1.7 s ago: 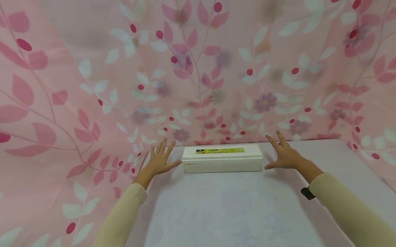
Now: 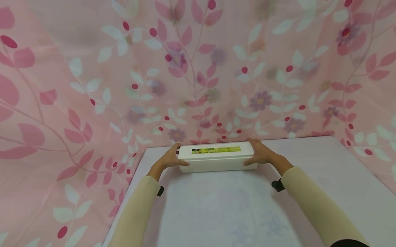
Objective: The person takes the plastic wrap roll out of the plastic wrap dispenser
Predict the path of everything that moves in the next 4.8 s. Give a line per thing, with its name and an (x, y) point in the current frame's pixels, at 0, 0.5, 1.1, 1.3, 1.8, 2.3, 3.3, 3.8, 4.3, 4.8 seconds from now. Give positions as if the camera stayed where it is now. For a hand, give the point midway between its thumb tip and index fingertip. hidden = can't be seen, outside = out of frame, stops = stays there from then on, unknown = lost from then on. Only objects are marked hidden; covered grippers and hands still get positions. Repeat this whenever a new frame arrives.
white dispenser lid with green label: (217, 151) (216, 152) (210, 157) (210, 162) (211, 170) (212, 177) (214, 182) stops
left hand: (185, 156) (184, 156) (176, 162) (175, 166) (176, 176) (177, 183) (180, 186) stops
right hand: (244, 151) (245, 150) (242, 157) (243, 162) (244, 170) (244, 177) (244, 182) stops

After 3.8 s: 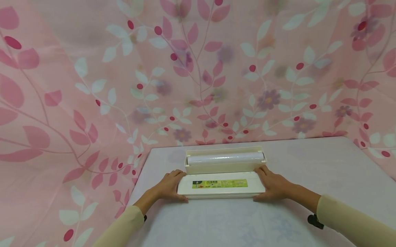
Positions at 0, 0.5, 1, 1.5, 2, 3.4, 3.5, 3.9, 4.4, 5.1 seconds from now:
left hand: (187, 188) (187, 188) (188, 189) (185, 189) (185, 188) (177, 175) (175, 173) (173, 168) (174, 162) (177, 155)
right hand: (252, 185) (253, 187) (254, 187) (257, 186) (258, 186) (267, 178) (270, 177) (275, 171) (272, 162) (270, 153)

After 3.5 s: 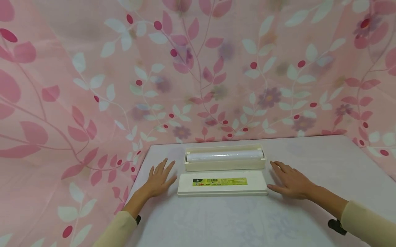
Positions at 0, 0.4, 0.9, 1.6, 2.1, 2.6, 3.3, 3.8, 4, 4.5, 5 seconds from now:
left hand: (174, 170) (172, 165) (173, 159) (176, 153) (187, 152) (191, 154) (193, 154) stops
right hand: (269, 175) (275, 169) (271, 160) (269, 151) (261, 148) (254, 147) (244, 147) (240, 150) (240, 152) (239, 156) (238, 156)

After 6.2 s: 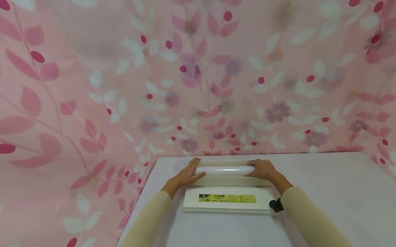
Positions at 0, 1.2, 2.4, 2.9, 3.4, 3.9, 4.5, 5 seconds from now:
plastic wrap roll: (231, 171) (230, 169) (231, 163) (234, 161) (241, 161) (251, 161) (257, 163) (265, 164)
right hand: (244, 171) (245, 169) (248, 163) (253, 162) (260, 163) (272, 165) (278, 169) (287, 172)

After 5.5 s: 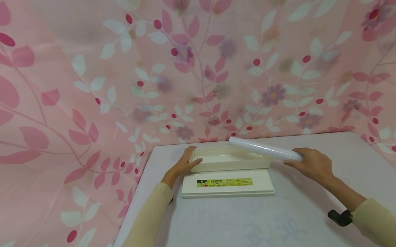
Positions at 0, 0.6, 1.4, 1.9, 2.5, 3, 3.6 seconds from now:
plastic wrap roll: (269, 150) (278, 147) (287, 147) (288, 153) (288, 158) (288, 163) (287, 164)
right hand: (288, 158) (298, 159) (306, 161) (307, 168) (307, 174) (301, 175) (297, 175)

